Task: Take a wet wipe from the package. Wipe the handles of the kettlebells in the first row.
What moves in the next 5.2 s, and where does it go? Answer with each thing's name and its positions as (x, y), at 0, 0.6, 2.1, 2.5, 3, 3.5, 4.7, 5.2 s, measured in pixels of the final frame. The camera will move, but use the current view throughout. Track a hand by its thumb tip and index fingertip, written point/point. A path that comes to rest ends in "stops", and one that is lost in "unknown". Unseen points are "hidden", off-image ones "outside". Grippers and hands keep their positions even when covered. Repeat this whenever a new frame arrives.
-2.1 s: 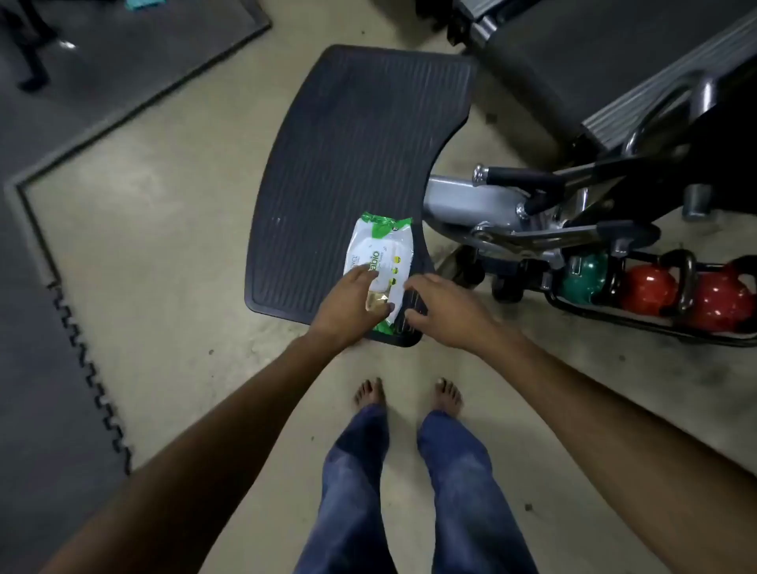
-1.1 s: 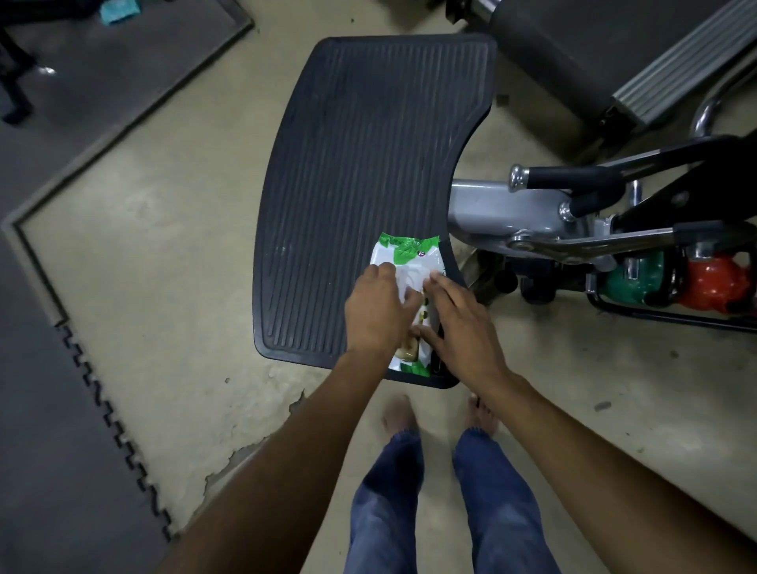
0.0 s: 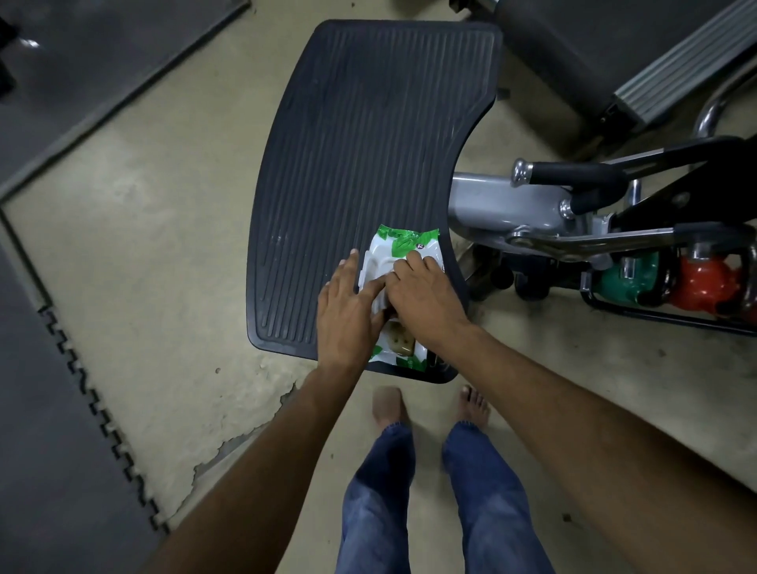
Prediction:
white wet wipe: hidden hidden (387, 297) (406, 312) (675, 452) hidden hidden outside
left hand: (390, 307)/(381, 277) (392, 304)/(382, 276) (387, 304)/(380, 276) (386, 305)/(386, 271) (554, 310)/(576, 355) unknown
right hand: (399, 298)/(397, 292) (403, 298)/(400, 290) (398, 299)/(407, 307) (418, 319)/(433, 339) outside outside unknown

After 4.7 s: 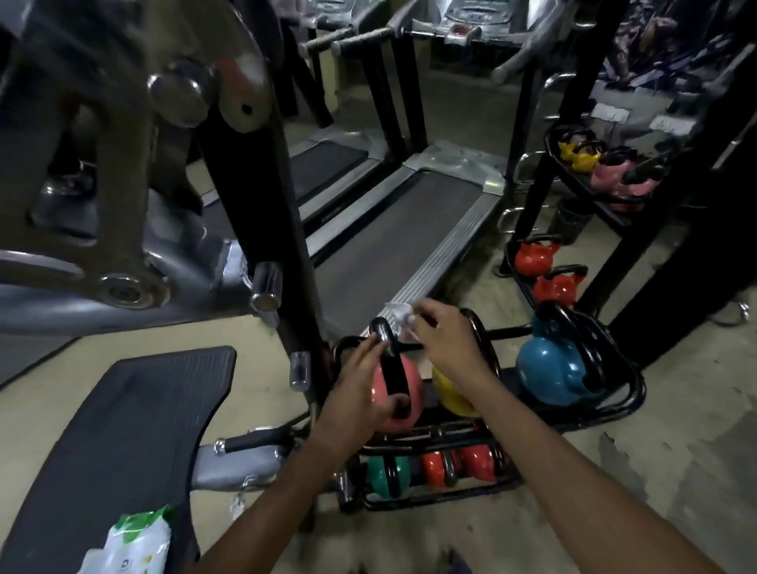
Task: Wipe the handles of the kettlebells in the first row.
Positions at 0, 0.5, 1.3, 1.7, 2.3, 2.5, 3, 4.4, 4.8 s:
white wet wipe: (400, 317) (363, 341) (384, 324) (387, 322) (391, 319) (369, 340) (363, 332) (384, 337) (376, 338)
left hand: (404, 398)/(387, 337) (408, 401)/(378, 340) (397, 415)/(385, 360) (395, 401)/(386, 361) (399, 397)/(384, 347) (400, 398)/(384, 350) (399, 395)/(382, 346) (398, 407)/(379, 357) (403, 414)/(374, 362)
right hand: (410, 317)/(399, 317) (373, 328)/(384, 333) (391, 324)/(382, 323) (363, 339)/(372, 335) (394, 327)/(395, 327) (391, 335)/(375, 342) (365, 323)/(371, 329) (393, 336)/(386, 329) (384, 347)/(375, 338)

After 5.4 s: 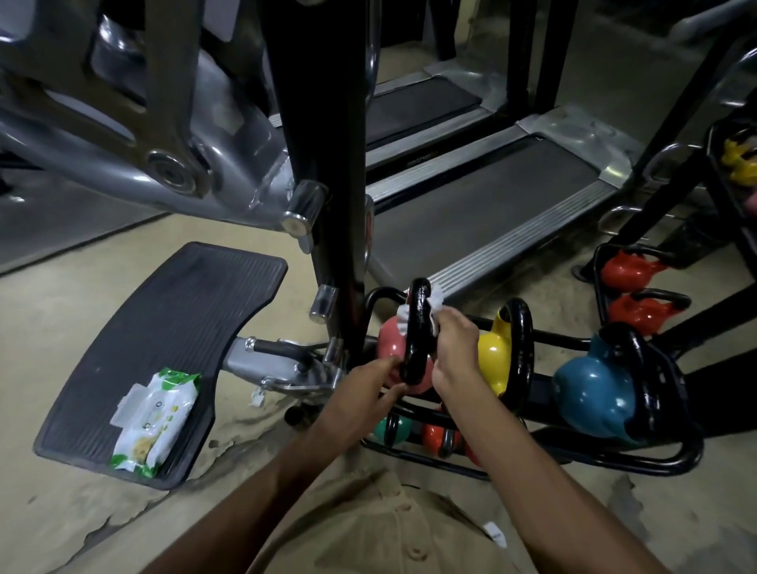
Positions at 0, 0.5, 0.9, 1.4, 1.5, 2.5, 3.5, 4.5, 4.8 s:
white wet wipe: (423, 308) (413, 293) (421, 318) (424, 313) (413, 296) (419, 340) (420, 340) (405, 369) (429, 355)
left hand: (409, 384)/(413, 361) (402, 377)/(407, 369) (406, 383)/(412, 361) (408, 381)/(410, 359) (404, 381)/(410, 365) (407, 382)/(411, 368) (401, 387)/(408, 359) (385, 399)/(400, 345) (389, 401)/(402, 344)
right hand: (435, 311)/(424, 312) (402, 332)/(405, 331) (433, 323)/(419, 326) (430, 318)/(424, 312) (406, 324)/(399, 318) (437, 342)/(418, 338) (434, 346)/(420, 338) (412, 375)/(407, 374) (431, 356)/(417, 349)

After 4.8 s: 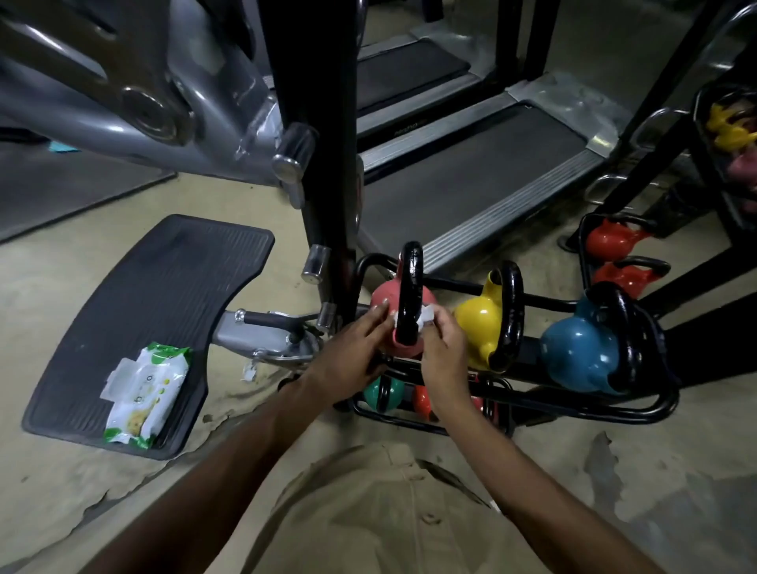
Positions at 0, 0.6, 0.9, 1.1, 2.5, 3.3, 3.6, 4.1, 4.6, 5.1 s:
white wet wipe: (422, 316) (400, 332) (385, 335) hidden (400, 321) (401, 340) (410, 338) (426, 316) (397, 340) (397, 311)
right hand: (424, 317)/(410, 310) (411, 338)/(405, 335) (389, 327)/(395, 315) (397, 348)/(391, 326) (411, 314)/(406, 305) (404, 338)/(401, 335) (419, 340)/(413, 337) (426, 312)/(431, 308) (402, 343)/(394, 346) (396, 332)/(391, 336)

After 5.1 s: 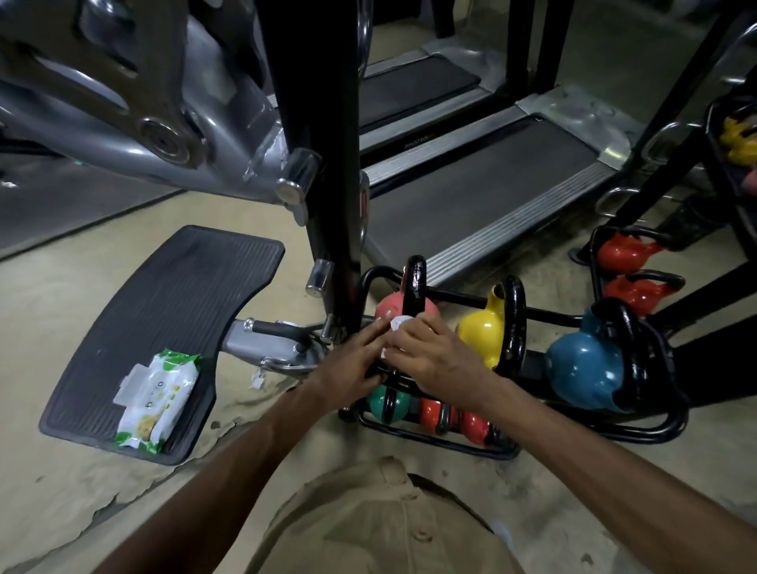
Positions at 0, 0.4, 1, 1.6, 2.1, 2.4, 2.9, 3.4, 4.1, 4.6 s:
white wet wipe: (399, 324) (406, 334) (401, 336) (428, 326) (409, 324) (391, 350) (393, 271) (407, 286) (427, 310) (492, 278)
left hand: (380, 374)/(399, 326) (383, 375)/(396, 320) (385, 374)/(397, 319) (383, 376)/(396, 318) (387, 376)/(398, 323) (385, 375)/(399, 334) (385, 375)/(396, 319) (384, 375)/(396, 317) (387, 363)/(392, 311) (469, 332)/(479, 288)
right hand: (397, 345)/(393, 348) (406, 349)/(402, 344) (406, 337)/(397, 338) (434, 318)/(433, 311) (420, 322)/(414, 315) (393, 344)/(393, 334) (410, 258)/(411, 260) (396, 269)/(402, 266) (427, 322)/(413, 320) (508, 269)/(502, 262)

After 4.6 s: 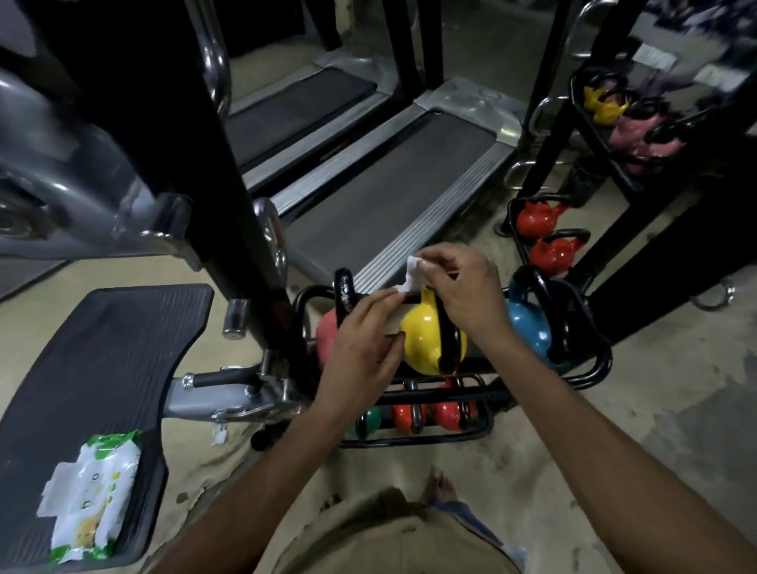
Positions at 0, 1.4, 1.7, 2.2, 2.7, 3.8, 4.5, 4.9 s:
white wet wipe: (412, 276) (440, 282) (419, 288) (416, 271) (440, 274) (447, 287) (447, 314) (439, 313)
left hand: (401, 333)/(399, 289) (460, 357)/(442, 297) (457, 358)/(443, 298) (451, 360)/(439, 299) (457, 363)/(431, 305) (466, 354)/(444, 327) (462, 357)/(443, 331) (463, 359)/(449, 342)
right hand: (423, 264)/(417, 258) (444, 279)/(444, 276) (420, 267)/(423, 274) (431, 261)/(437, 272) (443, 288)/(431, 278) (451, 297)/(444, 297) (456, 318)/(448, 298) (454, 310)/(443, 312)

